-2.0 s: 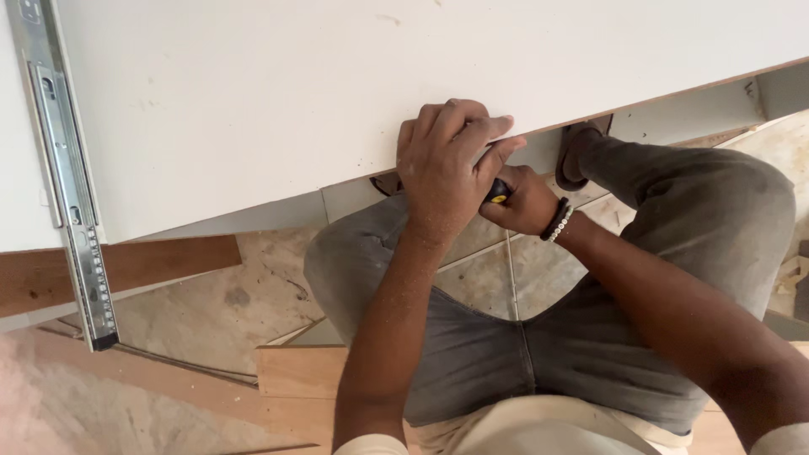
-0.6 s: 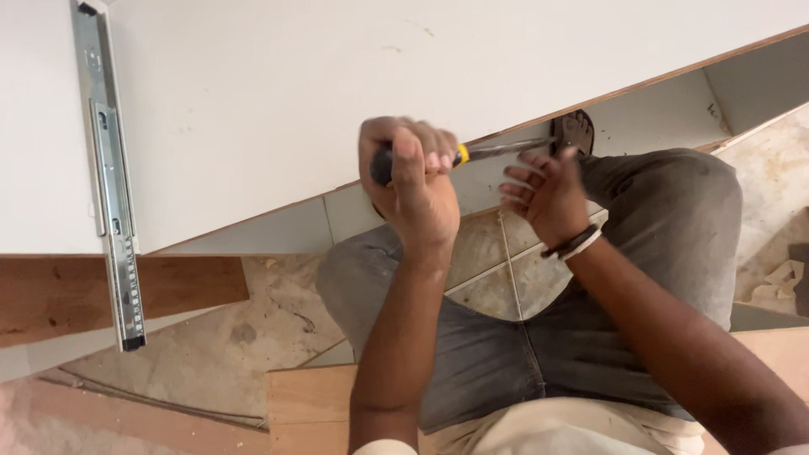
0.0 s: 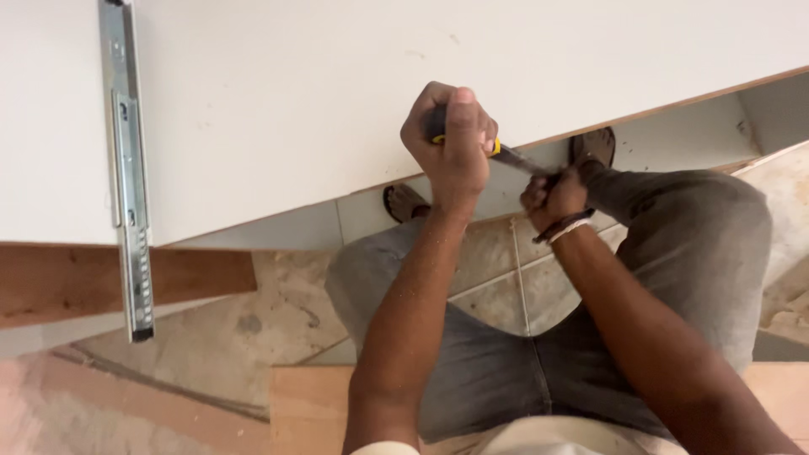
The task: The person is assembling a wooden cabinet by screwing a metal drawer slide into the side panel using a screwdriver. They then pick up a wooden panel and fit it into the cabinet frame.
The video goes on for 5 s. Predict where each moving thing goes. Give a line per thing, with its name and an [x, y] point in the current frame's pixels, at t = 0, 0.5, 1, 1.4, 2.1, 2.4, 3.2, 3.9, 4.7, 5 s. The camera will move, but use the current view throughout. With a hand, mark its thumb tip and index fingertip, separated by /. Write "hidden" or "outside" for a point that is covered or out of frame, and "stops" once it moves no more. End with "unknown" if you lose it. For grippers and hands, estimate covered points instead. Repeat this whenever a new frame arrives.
metal file with black and yellow handle: [501, 150] [499, 168] [500, 199] [690, 198] [792, 221] outside [768, 176] [737, 202] [730, 145] [578, 154]
left hand: [460, 63]/[468, 99] [502, 99]/[501, 125] [434, 154]/[395, 68] [571, 264]/[547, 171] [688, 141]/[662, 38] [628, 152]/[626, 60] [650, 146]/[636, 140] [700, 113]/[709, 100] [500, 171]/[489, 165] [498, 152]/[499, 118]
right hand: [571, 159]/[552, 167] [526, 175]/[503, 177] [499, 222]/[483, 226] [670, 245]/[618, 276] outside outside outside/[748, 207] [797, 151]/[772, 171] [773, 134]/[703, 165] [579, 184]/[579, 192]

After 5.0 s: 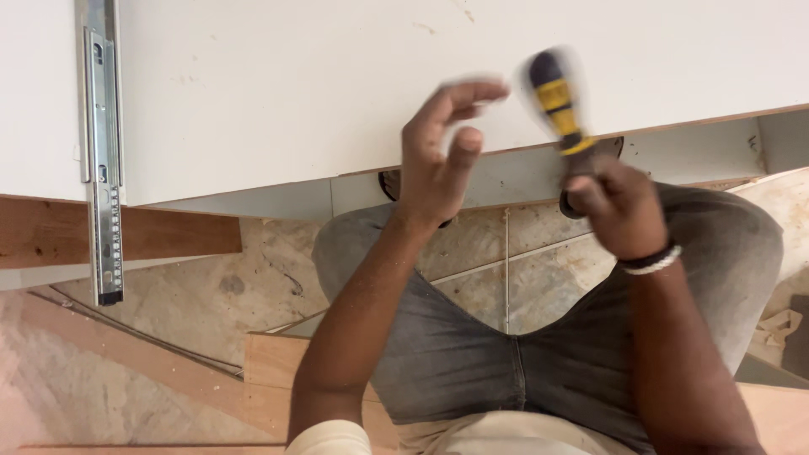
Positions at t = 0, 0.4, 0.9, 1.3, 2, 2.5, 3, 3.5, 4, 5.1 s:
metal file with black and yellow handle: [578, 149] [564, 114] [588, 122] [629, 93] [527, 148] [527, 201] [411, 234] [404, 174] [440, 127] [470, 157]
left hand: [492, 132]/[498, 96] [533, 8]/[553, 44] [636, 97]/[644, 88] [728, 92]/[714, 77] [480, 245]/[456, 192] [330, 331]/[328, 341] [355, 343]/[351, 346] [346, 329]/[345, 336] unknown
right hand: [575, 180]/[574, 189] [572, 166]/[565, 178] [543, 142]/[543, 128] [530, 147]/[526, 147] [509, 202]/[518, 216] [507, 227]/[514, 237] [408, 256]/[416, 255] [395, 227]/[403, 231] [409, 193]/[424, 212] [444, 218]/[458, 239]

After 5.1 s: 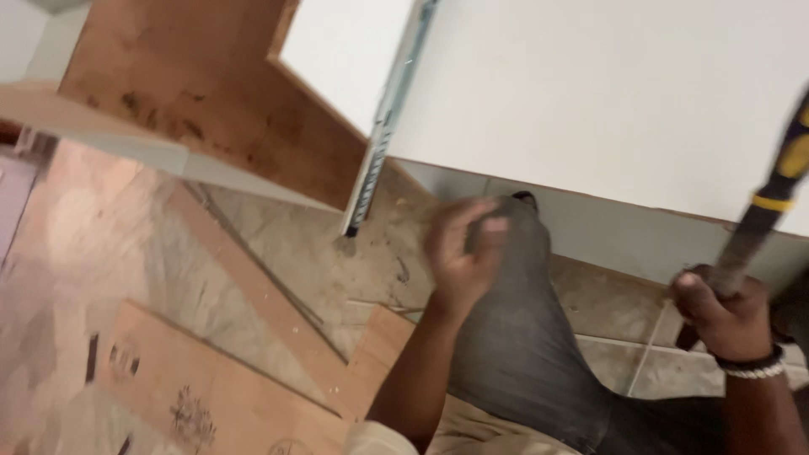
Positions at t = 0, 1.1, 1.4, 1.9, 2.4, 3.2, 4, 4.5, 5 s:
metal file with black and yellow handle: [758, 221] [719, 225] [667, 233] [773, 219] [728, 212] [722, 208] [715, 213] [669, 188] [679, 191]
metal drawer slide: [389, 120] [401, 73] [435, 46] stops
left hand: [503, 225]/[487, 201] [468, 137]/[386, 127] [575, 213]/[553, 159] outside [799, 87]/[774, 154] [788, 108]/[746, 164] outside/[756, 198] [677, 65]/[649, 135] [713, 92]/[683, 155]
right hand: [683, 270]/[683, 298] [657, 285]/[655, 297] [639, 297]/[645, 300] [763, 249]/[720, 251] [723, 241]/[698, 248] [714, 237]/[701, 225] [720, 238]/[693, 231] [710, 229]/[693, 232] [703, 224]/[683, 225]

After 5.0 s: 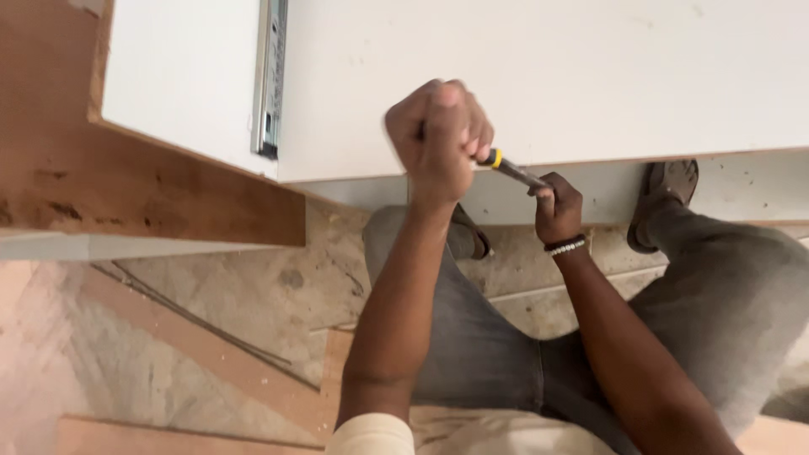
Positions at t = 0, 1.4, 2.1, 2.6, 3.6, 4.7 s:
metal file with black and yellow handle: [502, 164] [534, 158] [539, 171] [499, 163] [446, 250] [504, 164]
left hand: [451, 93]/[464, 144] [526, 56]/[519, 115] [491, 108]/[499, 153] [522, 122]/[515, 165] [462, 178]/[472, 214] [461, 89]/[476, 137]
right hand: [542, 183]/[535, 185] [550, 172]/[549, 181] [555, 182]/[551, 183] [552, 179]/[547, 185] [530, 202]/[537, 193] [524, 184]/[531, 196]

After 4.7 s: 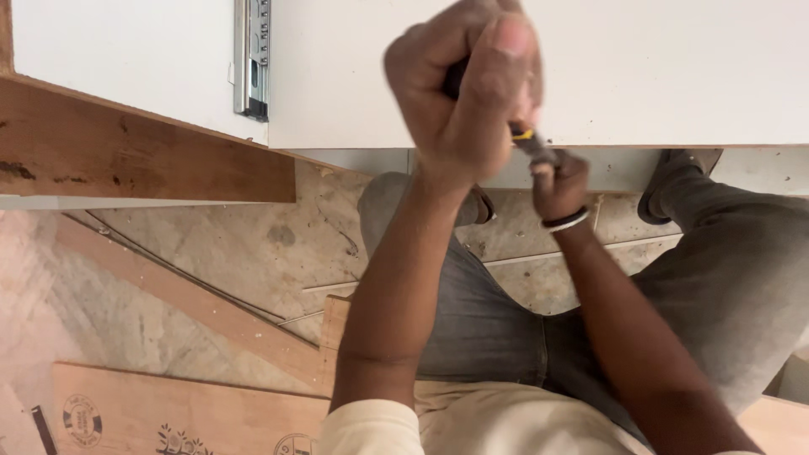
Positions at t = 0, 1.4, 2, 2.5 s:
metal file with black and yellow handle: [523, 136] [516, 132] [481, 124] [467, 151]
left hand: [503, 45]/[509, 108] [467, 45]/[478, 98] [405, 42]/[426, 95] [364, 113]/[400, 140]
right hand: [536, 156]/[541, 169] [520, 158]/[526, 170] [501, 155]/[505, 164] [482, 168]/[484, 176]

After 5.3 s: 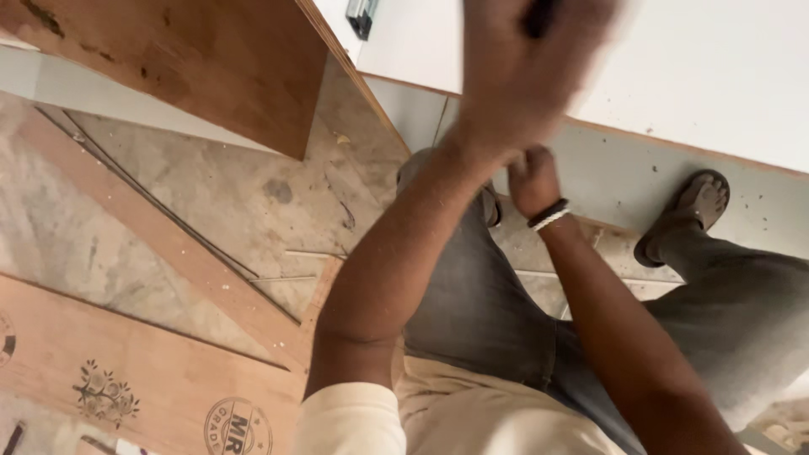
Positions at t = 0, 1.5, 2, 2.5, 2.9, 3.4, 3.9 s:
metal file with black and yellow handle: [536, 63] [526, 81] [511, 99] [509, 96] [526, 71] [575, 10] [570, 16]
left hand: [567, 9]/[562, 59] outside/[586, 28] outside/[574, 13] unknown
right hand: [509, 153]/[508, 154] [494, 146]/[498, 155] [485, 131]/[487, 151] [482, 128]/[480, 143] [490, 124]/[491, 134] [503, 127]/[499, 139] [505, 141]/[498, 130]

